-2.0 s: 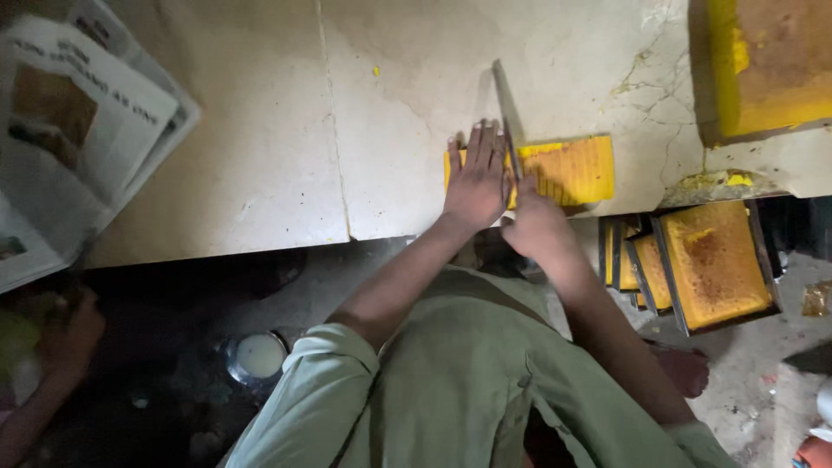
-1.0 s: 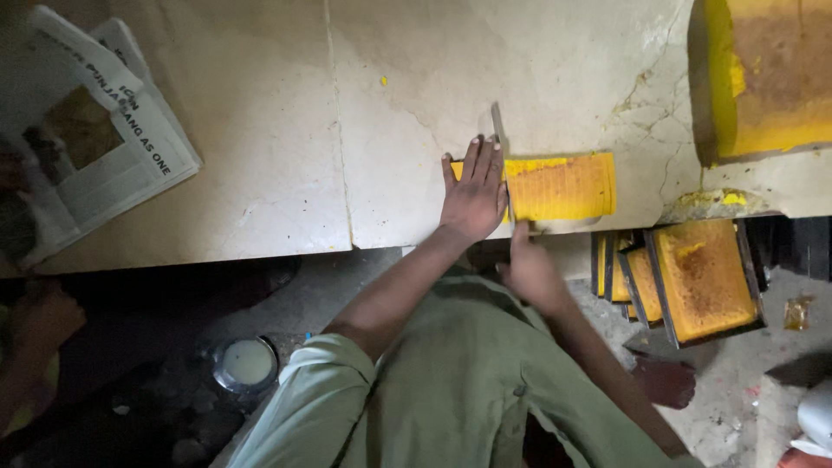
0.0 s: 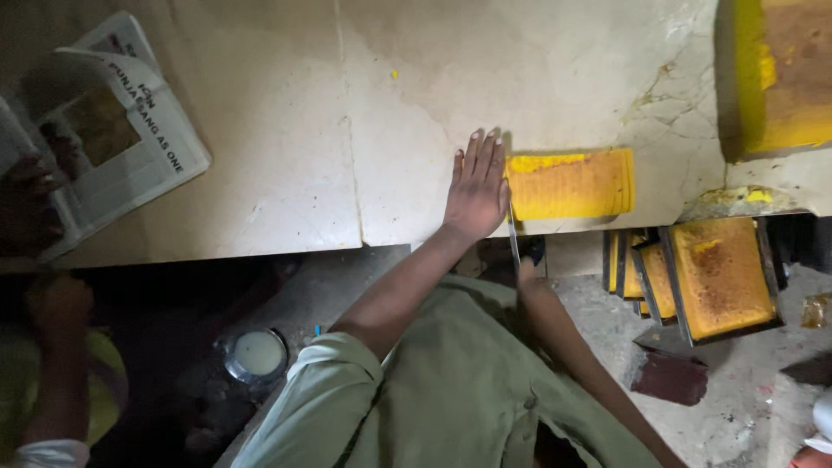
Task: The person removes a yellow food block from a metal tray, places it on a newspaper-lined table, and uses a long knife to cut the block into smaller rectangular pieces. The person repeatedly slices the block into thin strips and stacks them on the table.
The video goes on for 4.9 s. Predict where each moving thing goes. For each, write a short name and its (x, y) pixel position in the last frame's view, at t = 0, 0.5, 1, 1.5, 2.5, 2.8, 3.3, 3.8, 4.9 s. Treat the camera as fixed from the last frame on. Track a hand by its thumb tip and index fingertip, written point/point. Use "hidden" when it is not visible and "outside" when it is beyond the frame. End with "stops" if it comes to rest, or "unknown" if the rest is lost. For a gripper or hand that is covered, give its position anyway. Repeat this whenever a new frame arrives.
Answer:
long knife: (511, 218) (512, 226) (506, 185) (498, 137) (493, 188) (506, 129) (490, 142) (489, 178) (624, 113)
left hand: (502, 187)/(495, 146) (501, 189)/(494, 146) (498, 188)/(493, 144) (495, 187)/(489, 144) (486, 180)/(482, 138) (482, 174)/(474, 134) (484, 178)/(478, 138) (482, 177)/(473, 137) (496, 216)/(481, 161)
right hand: (503, 304)/(525, 261) (507, 294)/(521, 266) (500, 274)/(518, 235) (494, 252)/(518, 207) (496, 259)/(502, 269) (495, 222)/(522, 184) (486, 242)/(502, 215) (490, 271)/(502, 250) (613, 192)/(620, 183)

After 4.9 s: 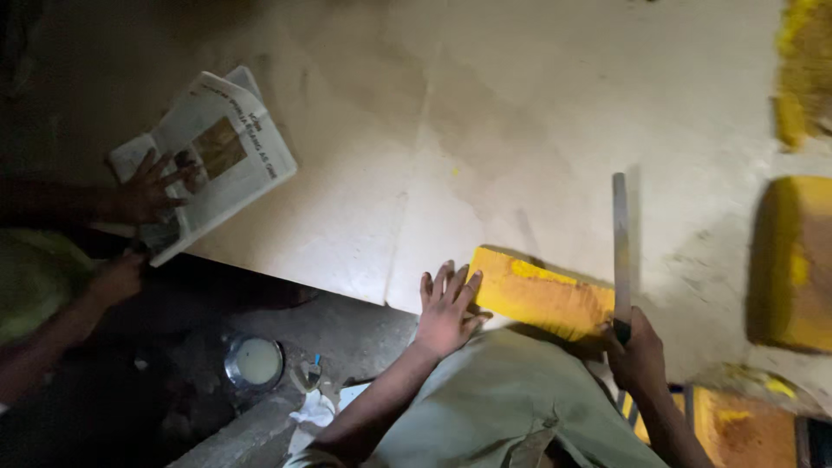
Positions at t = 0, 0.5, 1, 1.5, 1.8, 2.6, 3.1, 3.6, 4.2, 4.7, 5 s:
long knife: (621, 257) (460, 85) (340, 78) (799, 177) (695, 390) (816, 367) (632, 272) (596, 322) (584, 287) (582, 321) (608, 357)
yellow cake block: (543, 296) (402, 118) hidden hidden hidden hidden hidden hidden hidden hidden hidden
yellow cake block: (796, 263) (796, 263) (796, 263) (796, 263) (796, 263) (748, 308) (537, 284) (500, 296) (502, 315) (510, 314) (490, 300)
thin yellow cake end slice: hidden hidden hidden hidden hidden hidden hidden hidden hidden (591, 328) (574, 295)
left hand: (486, 317)/(482, 267) (413, 188)/(392, 166) (416, 190)/(395, 165) (404, 212)/(390, 189) (505, 320)/(496, 276) (757, 252)/(761, 218) (492, 250)/(484, 222) (545, 338)/(568, 280) (571, 336)/(574, 296) (577, 338)/(581, 300) (565, 347)/(571, 331)
right hand: (601, 324)/(610, 317) (449, 145)/(457, 134) (388, 122)/(388, 110) (746, 260)/(743, 261) (642, 437)/(653, 431) (723, 399)/(729, 399) (616, 336)/(615, 324) (573, 396)/(590, 372) (577, 375)/(589, 358) (560, 403)/(576, 387) (570, 427)/(586, 423)

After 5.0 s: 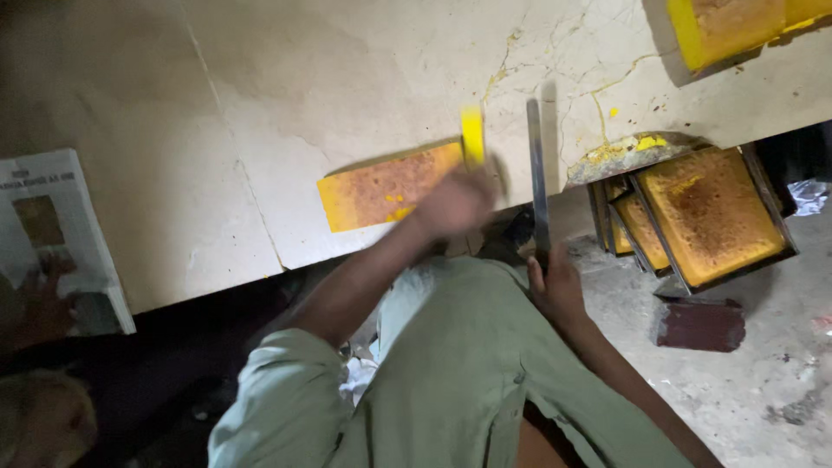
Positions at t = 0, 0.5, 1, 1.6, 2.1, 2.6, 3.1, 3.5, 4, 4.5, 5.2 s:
long knife: (537, 179) (467, 132) (470, 156) (468, 169) (482, 201) (471, 184) (450, 128) (457, 143) (461, 168) (468, 200) (463, 173)
yellow cake block: (397, 186) (402, 190) (400, 186) (405, 185) (406, 180) (413, 181) (415, 177) (418, 177) (423, 174) stops
left hand: (487, 191)/(487, 173) (463, 172)/(451, 134) (463, 166)/(447, 131) (461, 167)/(445, 133) (457, 164)/(439, 129) (455, 166)/(438, 130) (452, 164)/(436, 129) (451, 165)/(433, 127) (452, 163)/(434, 129) (447, 164)/(429, 129) (446, 166)/(427, 131)
right hand: (530, 262)/(543, 250) (490, 220)/(497, 191) (495, 243)/(503, 218) (497, 251)/(503, 227) (495, 280)/(505, 248) (481, 261)/(492, 220) (471, 226)/(487, 186) (473, 235)/(488, 197) (474, 266)/(489, 225) (468, 283)/(484, 238) (477, 248)/(499, 217)

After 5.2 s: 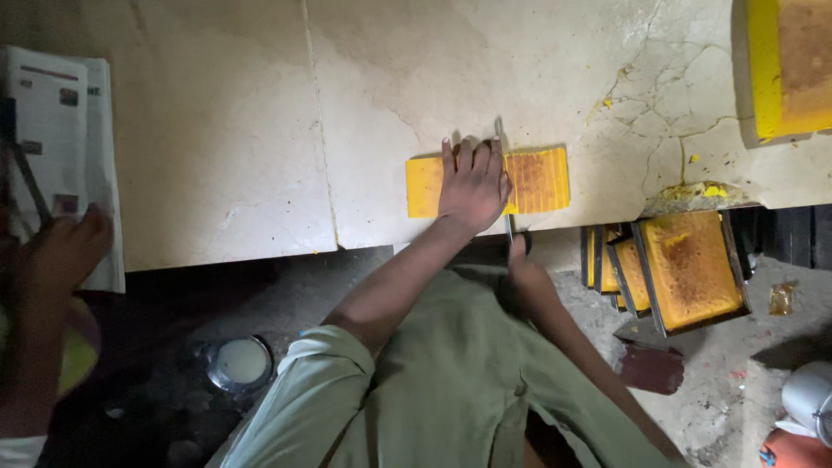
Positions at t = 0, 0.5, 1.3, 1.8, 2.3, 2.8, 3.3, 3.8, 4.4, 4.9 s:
long knife: (506, 189) (511, 216) (499, 166) (497, 197) (506, 221) (491, 162) (480, 126) (484, 151) (482, 179) (494, 226)
yellow cake block: (487, 183) (489, 177) (494, 181) (493, 176) (497, 177) (500, 179) (504, 180) stops
left hand: (504, 179)/(493, 139) (500, 173)/(488, 135) (495, 177)/(485, 138) (492, 175)/(480, 139) (489, 175)/(479, 137) (486, 177)/(476, 136) (484, 177)/(474, 136) (479, 177)/(470, 139) (480, 179)/(471, 140) (477, 185)/(469, 144)
right hand: (506, 265)/(530, 239) (498, 294)/(519, 247) (494, 258)/(520, 214) (514, 250)/(513, 253) (496, 291)/(507, 249) (486, 266)/(506, 217) (489, 235)/(509, 187) (484, 243)/(506, 205) (492, 279)/(513, 245) (487, 303)/(508, 249)

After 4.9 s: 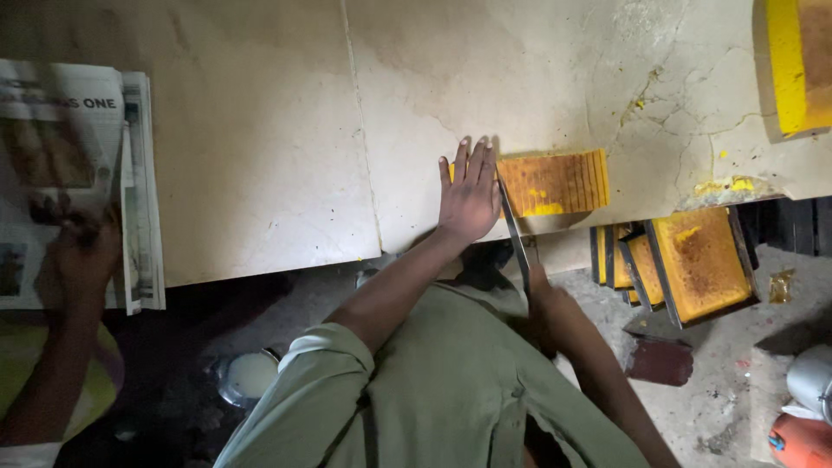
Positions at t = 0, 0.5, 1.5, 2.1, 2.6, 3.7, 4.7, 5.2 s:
long knife: (511, 227) (494, 138) (490, 207) (499, 218) (492, 160) (483, 158) (479, 228) (520, 132)
yellow cake block: (526, 185) (547, 193) (533, 178) (541, 175) (554, 183) (556, 174) (537, 152) (537, 183)
left hand: (495, 186)/(488, 145) (493, 185)/(487, 145) (488, 184)/(479, 142) (483, 177)/(475, 134) (484, 179)/(480, 136) (479, 174)/(475, 134) (462, 178)/(459, 138) (454, 179)/(441, 141)
right hand: (504, 303)/(525, 250) (499, 241)/(517, 198) (502, 292)/(514, 252) (497, 308)/(510, 265) (494, 255)/(507, 220) (481, 255)/(501, 224) (477, 300)/(485, 268) (496, 232)/(516, 216)

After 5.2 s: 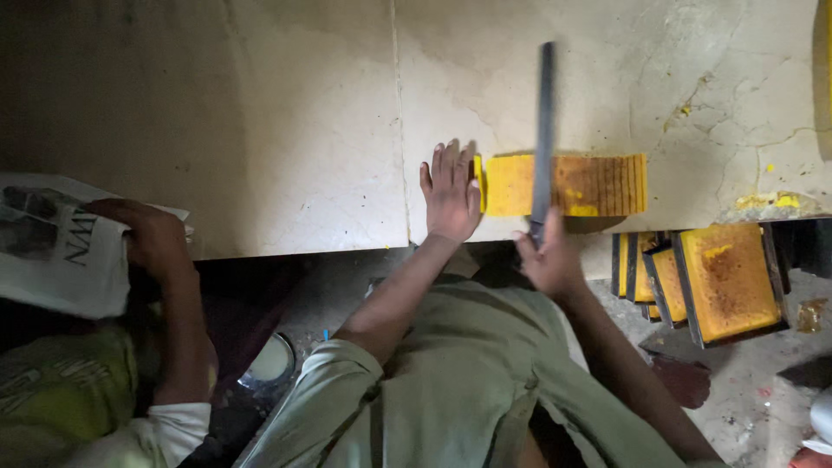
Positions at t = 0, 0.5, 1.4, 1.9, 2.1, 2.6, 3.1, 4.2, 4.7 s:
long knife: (543, 143) (672, 180) (482, 93) outside outside (556, 64) (641, 332) (817, 171) hidden
yellow cake block: (564, 185) (564, 185) (382, 133) outside outside stops
yellow cake block: (816, 102) (816, 102) (816, 102) (816, 102) (816, 102) (816, 102) (816, 102) (757, 163) (558, 125)
thin yellow cake end slice: (478, 183) (390, 147) hidden hidden hidden outside stops
left hand: (477, 185)/(466, 149) (413, 166)/(391, 130) (362, 168)/(339, 127) (267, 71)/(225, 53) (292, 86)/(248, 66) (295, 100)/(277, 80) (509, 237)/(499, 199) (771, 118)/(787, 76) (509, 147)/(475, 123)
right hand: (516, 238)/(536, 223) (632, 248)/(642, 248) (473, 163)/(483, 152) outside outside (571, 126)/(580, 124) (622, 346)/(632, 345) (728, 238)/(741, 235) unknown

